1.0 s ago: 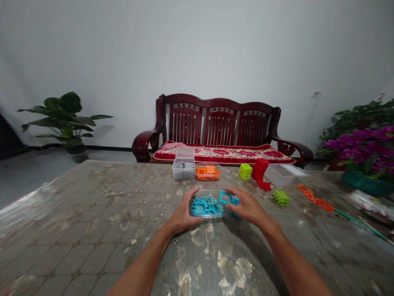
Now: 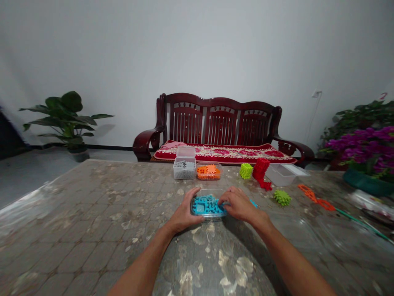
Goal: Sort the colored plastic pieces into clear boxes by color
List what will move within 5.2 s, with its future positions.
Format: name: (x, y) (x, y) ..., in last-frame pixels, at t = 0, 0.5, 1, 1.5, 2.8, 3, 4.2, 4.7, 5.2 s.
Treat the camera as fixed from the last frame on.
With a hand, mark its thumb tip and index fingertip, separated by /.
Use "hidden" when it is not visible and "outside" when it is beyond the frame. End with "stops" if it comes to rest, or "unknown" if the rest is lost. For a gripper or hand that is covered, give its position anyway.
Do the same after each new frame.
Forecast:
blue square frame piece: hidden (243, 202) (243, 196) (221, 196) hidden hidden hidden hidden hidden
blue toothed piece: hidden hidden hidden hidden (243, 199) (249, 201) (222, 202) (219, 201) hidden
right hand: (227, 206)/(218, 204) (242, 206)/(238, 195) (243, 202)/(240, 191) (227, 204)/(219, 191) (245, 204)/(244, 192) (252, 204)/(251, 192) (227, 209)/(218, 199) (234, 200)/(225, 196) (244, 214)/(237, 202)

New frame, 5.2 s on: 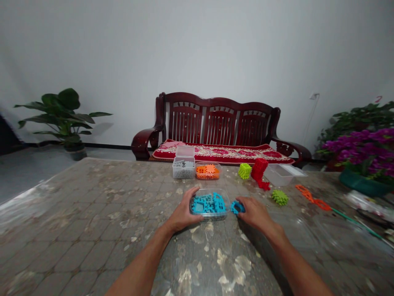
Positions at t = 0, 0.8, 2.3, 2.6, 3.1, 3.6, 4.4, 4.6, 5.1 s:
blue ring gear: (238, 207) (227, 228) (203, 201) hidden hidden hidden hidden hidden hidden
blue ring gear: hidden (236, 206) (236, 206) (237, 206) (238, 206) (240, 203) (211, 202) hidden hidden
right hand: (242, 214)/(235, 201) (229, 235)/(230, 221) (207, 201)/(201, 200) (215, 194)/(209, 191) (240, 211)/(235, 199) (243, 206)/(239, 188) (212, 202)/(208, 201) (220, 198)/(215, 195) (249, 205)/(249, 197)

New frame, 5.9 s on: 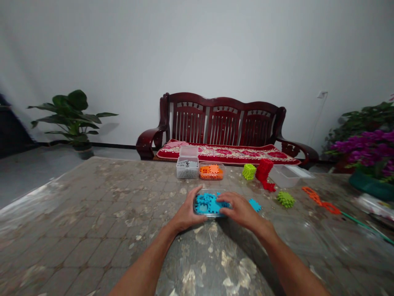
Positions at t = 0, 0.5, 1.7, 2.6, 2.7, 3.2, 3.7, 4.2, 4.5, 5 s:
blue solid gear: (255, 206) hidden (253, 203) (236, 194) (222, 197) (207, 202) hidden hidden hidden hidden
right hand: (222, 210)/(215, 201) (232, 200)/(225, 193) (254, 206)/(252, 197) (239, 202)/(236, 188) (228, 204)/(223, 188) (208, 205)/(201, 196) (229, 192)/(225, 185) (237, 200)/(232, 195) (232, 204)/(226, 195) (230, 203)/(224, 194)

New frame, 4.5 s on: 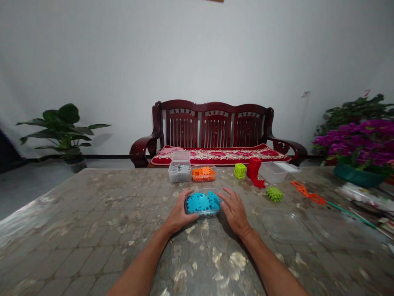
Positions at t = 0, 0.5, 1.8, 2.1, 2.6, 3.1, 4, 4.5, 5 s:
clear box of blue pieces: (203, 203) (202, 203) (204, 197) (209, 197) (225, 188) (226, 182) (228, 174) (228, 172) (228, 170)
left hand: (198, 215)/(192, 191) (199, 215)/(194, 192) (197, 203)/(190, 193) (199, 203)/(194, 197) (222, 197)/(217, 196) unknown
right hand: (222, 202)/(216, 194) (220, 201)/(215, 194) (228, 192)/(224, 187) (238, 192)/(232, 190) (247, 194)/(241, 194) (244, 194)/(238, 194) (242, 194)/(235, 195) (239, 193)/(233, 195) (238, 193)/(232, 195)

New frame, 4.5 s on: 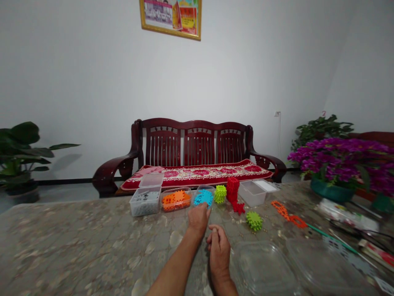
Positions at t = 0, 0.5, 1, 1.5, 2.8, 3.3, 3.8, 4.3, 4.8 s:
empty clear box: (319, 263) (319, 263) (319, 263) (319, 263) (319, 263) (327, 286) outside (179, 295) (175, 291)
clear plastic lid: (320, 259) (320, 259) (320, 259) (320, 259) (320, 259) (326, 278) (212, 290) (181, 284) (177, 280)
left hand: (208, 210)/(206, 208) (209, 206)/(206, 204) (204, 200)/(202, 199) (201, 215)/(203, 208) (176, 269)/(184, 261) (176, 271)/(184, 264) outside/(199, 260) outside/(182, 266) outside/(182, 272)
right hand: (213, 226)/(208, 228) (212, 226)/(207, 229) (210, 227)/(205, 229) (211, 227)/(206, 228) (318, 241)/(320, 227) (347, 279)/(341, 269) (237, 274)/(234, 259) outside outside

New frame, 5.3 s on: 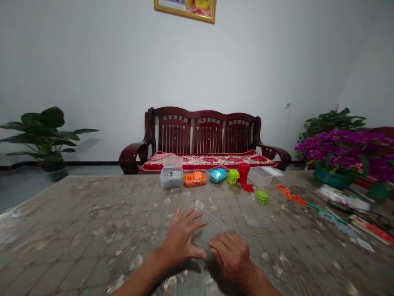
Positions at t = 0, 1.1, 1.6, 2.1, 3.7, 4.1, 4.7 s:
empty clear box: (207, 232) hidden (194, 232) (190, 227) (195, 218) stops
clear plastic lid: (207, 226) (206, 225) (246, 192) (253, 207) (294, 232) stops
stack of green gears: (262, 197) (262, 197) (262, 197) (262, 197) (262, 197) (257, 194) (225, 210)
right hand: (213, 250)/(209, 249) (214, 236)/(208, 235) (256, 207)/(253, 202) (245, 212)/(255, 200) (273, 205)/(273, 192) (256, 199)/(257, 193) (231, 219)/(223, 201)

